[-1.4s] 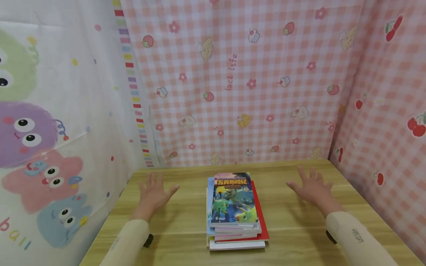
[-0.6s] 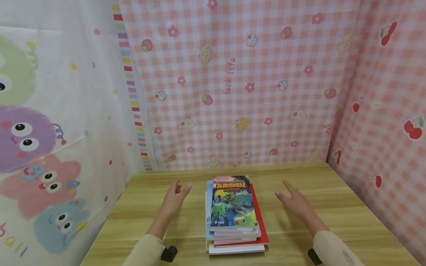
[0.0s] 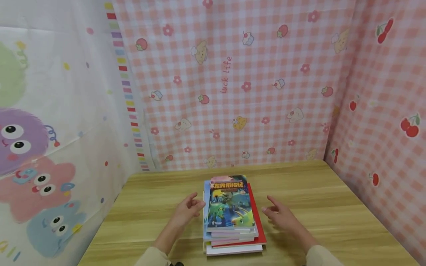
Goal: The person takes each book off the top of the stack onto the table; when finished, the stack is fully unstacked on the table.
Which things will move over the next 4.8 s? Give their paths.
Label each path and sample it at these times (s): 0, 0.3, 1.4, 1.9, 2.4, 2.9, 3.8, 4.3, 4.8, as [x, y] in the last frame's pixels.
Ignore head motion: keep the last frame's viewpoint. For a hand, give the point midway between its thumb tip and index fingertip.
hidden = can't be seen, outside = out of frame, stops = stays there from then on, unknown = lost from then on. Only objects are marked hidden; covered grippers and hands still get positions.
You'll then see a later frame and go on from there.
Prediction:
dark green cartoon adventure book: [230, 202] [230, 202] [230, 201] [227, 201] [221, 203] [212, 200] [165, 185] [154, 188] [154, 190]
left hand: [200, 194] [207, 202] [211, 211] [209, 211] [199, 210] [191, 206] [149, 193] [142, 194] [138, 195]
right hand: [261, 199] [258, 207] [255, 216] stops

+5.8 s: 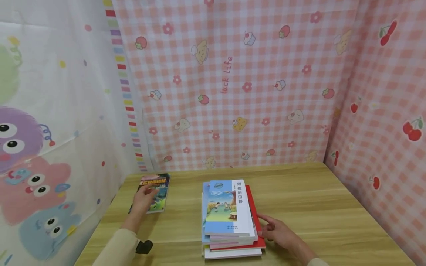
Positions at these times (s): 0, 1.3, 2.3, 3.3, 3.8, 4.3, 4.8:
blue and white book with field scene: [228, 206] [228, 206] [227, 207] [221, 208] [213, 207] [202, 193] [182, 177]
left hand: [158, 184] [196, 200] [207, 215] [203, 216] [195, 213] [184, 200] [167, 186]

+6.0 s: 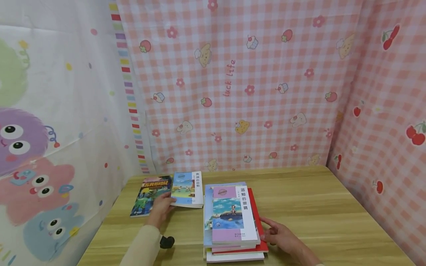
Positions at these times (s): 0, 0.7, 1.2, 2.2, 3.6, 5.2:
lilac and white book with whale scene: [233, 214] [233, 214] [233, 214] [233, 214] [233, 215] [214, 219]
left hand: [175, 193] [181, 187] [191, 190] [208, 216] [211, 219] [195, 219]

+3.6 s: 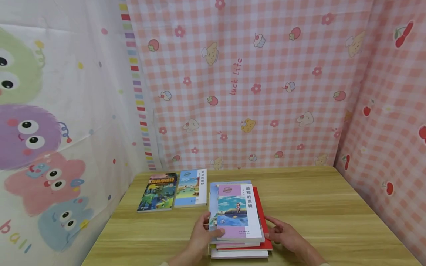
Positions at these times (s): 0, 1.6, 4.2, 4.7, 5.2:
lilac and white book with whale scene: [238, 211] [221, 215] [141, 236] stops
left hand: [216, 216] [200, 216] [126, 236] [147, 222] [176, 209]

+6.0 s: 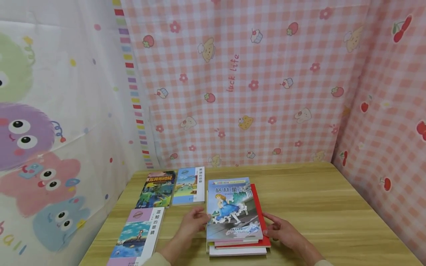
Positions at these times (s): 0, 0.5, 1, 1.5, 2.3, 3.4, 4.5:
blue fairy tale book with girl in dress: [232, 208] [232, 208] [232, 209] [230, 210] [217, 210] [179, 237] [179, 237]
left hand: [207, 208] [211, 211] [211, 211] [210, 212] [196, 212] [159, 242] [162, 230]

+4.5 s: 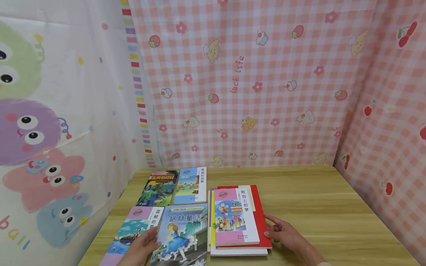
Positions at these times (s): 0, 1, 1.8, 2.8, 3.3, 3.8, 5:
pink and white book with balloon scene: [236, 214] [236, 214] [233, 216] [241, 215] [257, 215] [278, 189] [272, 183]
left hand: [163, 229] [192, 209] [213, 215] [219, 218] stops
right hand: [260, 220] [261, 213] [256, 214] [259, 219] [275, 213] [291, 194] [285, 184]

